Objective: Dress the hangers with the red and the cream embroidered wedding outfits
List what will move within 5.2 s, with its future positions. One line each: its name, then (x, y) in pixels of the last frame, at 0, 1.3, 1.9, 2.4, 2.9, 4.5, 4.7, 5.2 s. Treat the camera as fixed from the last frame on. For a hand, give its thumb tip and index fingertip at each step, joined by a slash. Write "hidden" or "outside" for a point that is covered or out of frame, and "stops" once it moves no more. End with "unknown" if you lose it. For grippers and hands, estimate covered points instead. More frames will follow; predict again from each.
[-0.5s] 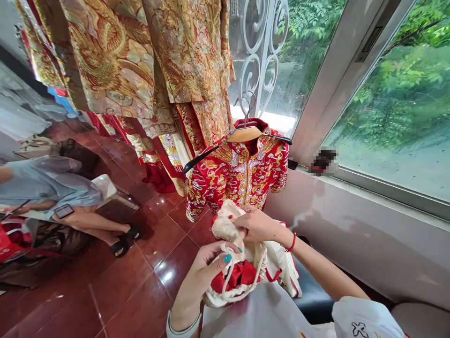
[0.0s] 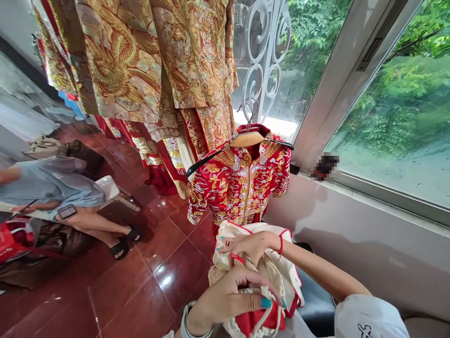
cream embroidered skirt with red trim: (260, 277) (271, 217) (254, 219) (245, 206) (251, 203) (250, 205) (246, 200) (242, 197)
wooden hanger with black arms: (247, 139) (247, 139) (247, 139) (249, 139) (253, 139) (254, 140) stops
left hand: (274, 301)/(281, 304) (253, 253)/(259, 233) (205, 209)/(215, 195) (194, 188)/(206, 178) (192, 188)/(209, 178) unknown
right hand: (247, 268)/(233, 269) (294, 170)/(309, 177) (283, 166)/(282, 145) (271, 157)/(275, 148) (281, 156)/(285, 143) (279, 153)/(281, 142) (279, 154)/(283, 142) (277, 148)/(288, 136)

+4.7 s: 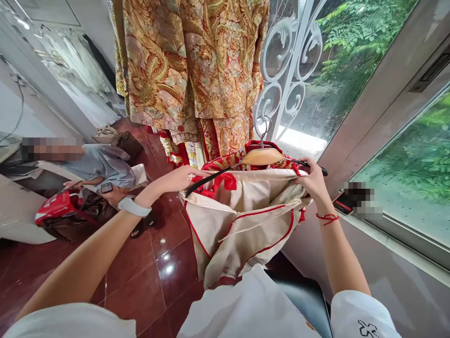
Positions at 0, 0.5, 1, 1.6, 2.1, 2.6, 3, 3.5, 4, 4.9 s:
cream embroidered skirt with red trim: (243, 221) (239, 216) (245, 218) (244, 220) (243, 220) (237, 224) (243, 229) (243, 227) (241, 230) (248, 222)
left hand: (199, 186)/(213, 182) (188, 188)/(211, 181) (196, 191)/(212, 179) (196, 190)/(212, 181) (193, 183)/(208, 175) (191, 182)/(203, 168) (210, 190)/(219, 176) (201, 188)/(210, 177) (248, 176)/(252, 166) (243, 166)/(243, 148)
right hand: (289, 177)/(297, 164) (289, 171)/(304, 159) (297, 175)/(302, 160) (294, 170)/(304, 157) (293, 172)/(302, 156) (289, 175)/(297, 154) (271, 178)/(277, 152) (262, 155)/(283, 151) (260, 157)/(281, 154) (258, 157)/(277, 156)

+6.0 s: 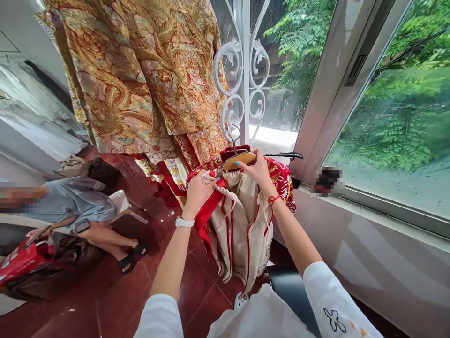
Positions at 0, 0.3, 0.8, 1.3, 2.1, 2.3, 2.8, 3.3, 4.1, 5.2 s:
cream embroidered skirt with red trim: (238, 225) (239, 227) (247, 225) (251, 216) (248, 220) (249, 221) (246, 215) (231, 211) (242, 210) (234, 212)
left hand: (216, 180)/(210, 179) (219, 185)/(216, 183) (221, 185)/(218, 178) (222, 186)/(220, 181) (261, 177)/(270, 161) (280, 173)/(291, 159) (273, 173)/(283, 164) (266, 185)/(277, 179) (229, 192)/(238, 194) (254, 172)/(261, 159)
right hand: (238, 164)/(251, 155) (259, 209)/(264, 188) (293, 186)/(292, 185) unknown

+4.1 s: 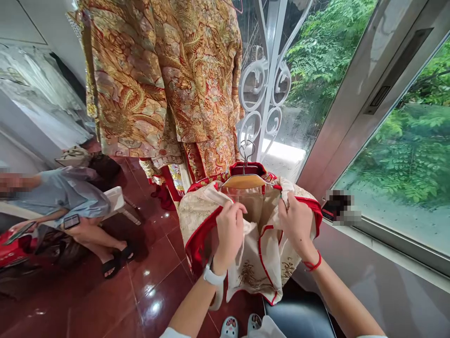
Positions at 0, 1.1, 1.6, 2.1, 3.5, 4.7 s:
cream embroidered skirt with red trim: (250, 235) (239, 234) (255, 227) (243, 231) (246, 228) (242, 226)
left hand: (237, 212)/(246, 215) (265, 191)/(273, 178) (268, 191)/(277, 178) (248, 224)/(259, 214) (255, 280)/(256, 277) (250, 270)/(252, 275)
right hand: (284, 203)/(284, 210) (301, 167)/(300, 171) unknown

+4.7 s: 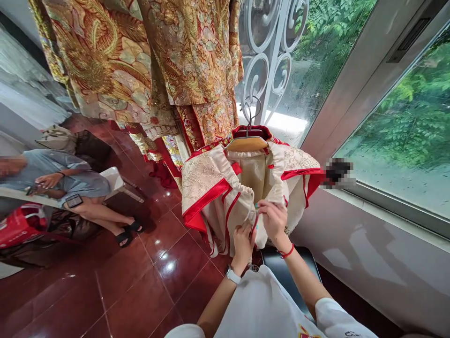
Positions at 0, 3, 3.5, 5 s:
left hand: (253, 229)/(255, 233) (256, 222)/(260, 222) stops
right hand: (266, 205)/(258, 212) (257, 210)/(256, 215) (261, 195)/(263, 199) (253, 217)/(244, 220)

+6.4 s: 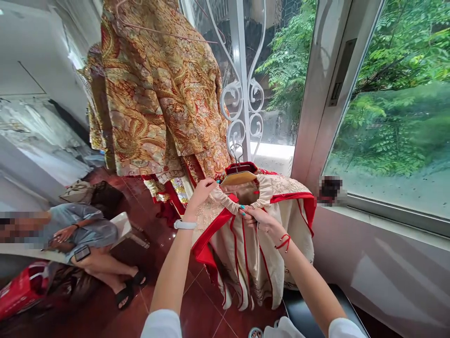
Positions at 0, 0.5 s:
left hand: (219, 183)/(217, 191) (241, 219)/(236, 211)
right hand: (237, 209)/(245, 215) (243, 202)/(253, 207)

